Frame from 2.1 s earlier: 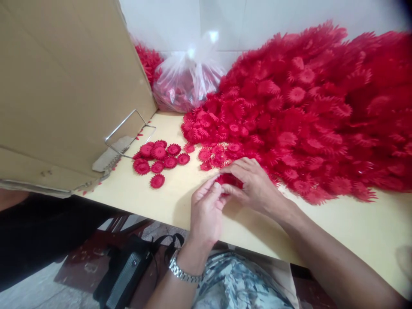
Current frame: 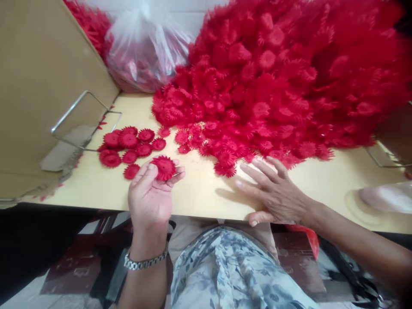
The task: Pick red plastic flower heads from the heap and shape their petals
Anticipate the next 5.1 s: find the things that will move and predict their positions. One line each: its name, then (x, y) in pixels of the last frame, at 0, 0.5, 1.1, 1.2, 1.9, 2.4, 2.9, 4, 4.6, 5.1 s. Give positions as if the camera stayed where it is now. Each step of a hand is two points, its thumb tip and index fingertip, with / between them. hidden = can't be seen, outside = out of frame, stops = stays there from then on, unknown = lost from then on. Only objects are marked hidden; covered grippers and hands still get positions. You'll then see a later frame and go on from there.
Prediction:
red plastic flower head: (164, 168) (152, 173) (123, 179) (121, 181) (90, 186) (152, 170) (196, 168) (203, 165) (200, 160) (190, 167)
left hand: (157, 162)/(161, 164) (144, 167)/(147, 168) (115, 175)/(124, 174) (113, 175)/(123, 173) (80, 185)/(85, 181) (145, 167)/(147, 165) (198, 161)/(196, 158) (196, 160)/(203, 155) (193, 159)/(199, 161) (185, 162)/(193, 164)
right hand: (247, 225)/(232, 187) (200, 188)/(187, 156) (184, 217)/(164, 186) (174, 200)/(159, 169) (165, 219)/(151, 187) (209, 160)/(201, 148) (221, 158)/(217, 146) (202, 158)/(203, 161) (199, 160)/(198, 153) (228, 122)/(217, 118)

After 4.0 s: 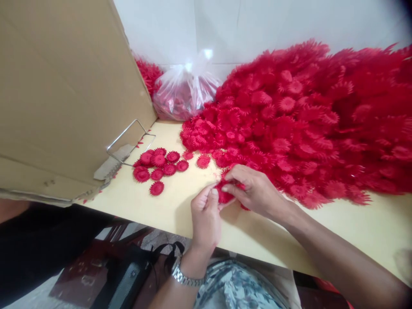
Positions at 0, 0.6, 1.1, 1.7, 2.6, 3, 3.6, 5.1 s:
red plastic flower head: (225, 192) (223, 187) (214, 193) (219, 193) (215, 193) (219, 192) (214, 195) (214, 199)
left hand: (219, 186)/(226, 183) (217, 186)/(223, 189) (209, 187)/(216, 190) (215, 190)/(219, 188) (212, 188)/(217, 191) (216, 191)/(222, 187) (211, 191)/(216, 196) (211, 194)/(217, 199)
right hand: (225, 186)/(225, 188) (221, 187)/(221, 180) (250, 154)/(240, 149) (234, 176)/(232, 186) (255, 153)/(244, 146) (219, 192)/(214, 194) (228, 178)/(224, 171) (249, 158)/(243, 163)

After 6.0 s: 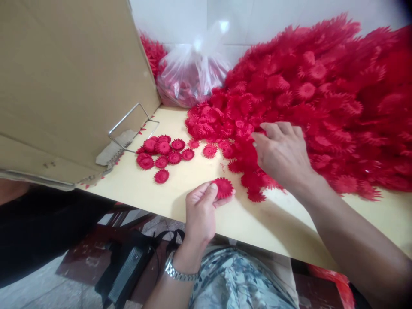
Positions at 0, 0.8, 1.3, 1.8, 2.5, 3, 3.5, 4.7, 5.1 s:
right hand: (259, 145)/(252, 145) (255, 154)/(245, 158) (226, 188)/(226, 189) (258, 148)/(248, 147) (246, 165)/(235, 167) (225, 188)/(222, 188) (257, 153)/(243, 149) (240, 161)/(234, 153) (225, 186)/(220, 192)

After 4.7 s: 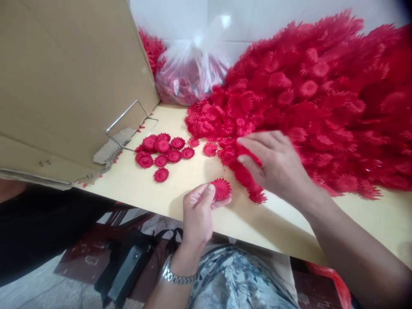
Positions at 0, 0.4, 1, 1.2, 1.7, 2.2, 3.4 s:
red plastic flower head: (221, 189) (224, 193) (220, 192) (220, 188) (233, 155) hidden hidden
dark red plastic flower head: (161, 175) (161, 175) (161, 175) (161, 175) (161, 175) (161, 175) (236, 190)
left hand: (219, 183)/(223, 193) (222, 185)/(227, 191) (218, 184)/(220, 192) (217, 182)/(219, 189) (234, 162)/(231, 146) (235, 173)/(240, 152) (237, 188)/(242, 191)
right hand: (241, 159)/(234, 150) (225, 184)/(220, 190) (265, 144)/(250, 143) (266, 143)/(252, 143) (286, 149)/(269, 146) (249, 168)/(242, 164) (243, 195)/(232, 192)

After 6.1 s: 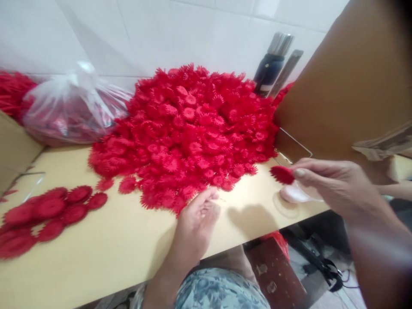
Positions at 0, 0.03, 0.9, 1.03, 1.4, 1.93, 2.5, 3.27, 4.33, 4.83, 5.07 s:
left hand: (220, 204)/(217, 190) (221, 201)/(217, 186) (148, 205)/(150, 201) (137, 198)/(142, 210) (121, 187)/(131, 214) (99, 188)/(136, 163) (93, 182)/(123, 157) (107, 185)/(142, 162) (72, 191)/(99, 157) (61, 191)/(96, 150) (73, 185)/(104, 150)

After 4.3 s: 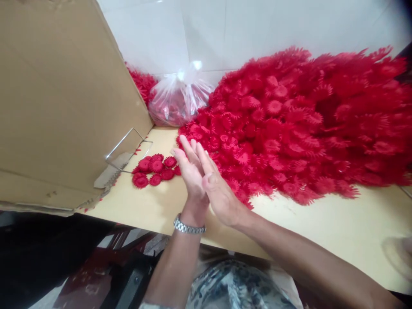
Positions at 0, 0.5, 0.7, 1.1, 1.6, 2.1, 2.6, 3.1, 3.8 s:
left hand: (186, 156)/(199, 135) (185, 154)/(201, 129) (188, 152)/(204, 130) (189, 153)/(208, 136) (193, 165)/(205, 161) (199, 174)/(212, 166) (215, 187)/(212, 172) (209, 184)/(213, 177) (207, 175)/(222, 164)
right hand: (202, 159)/(196, 132) (209, 146)/(209, 122) (208, 151)/(207, 125) (208, 146)/(209, 124) (210, 147)/(201, 146) (214, 183)/(214, 185) (215, 186)/(218, 193) (218, 152)/(212, 163) (203, 155)/(199, 167)

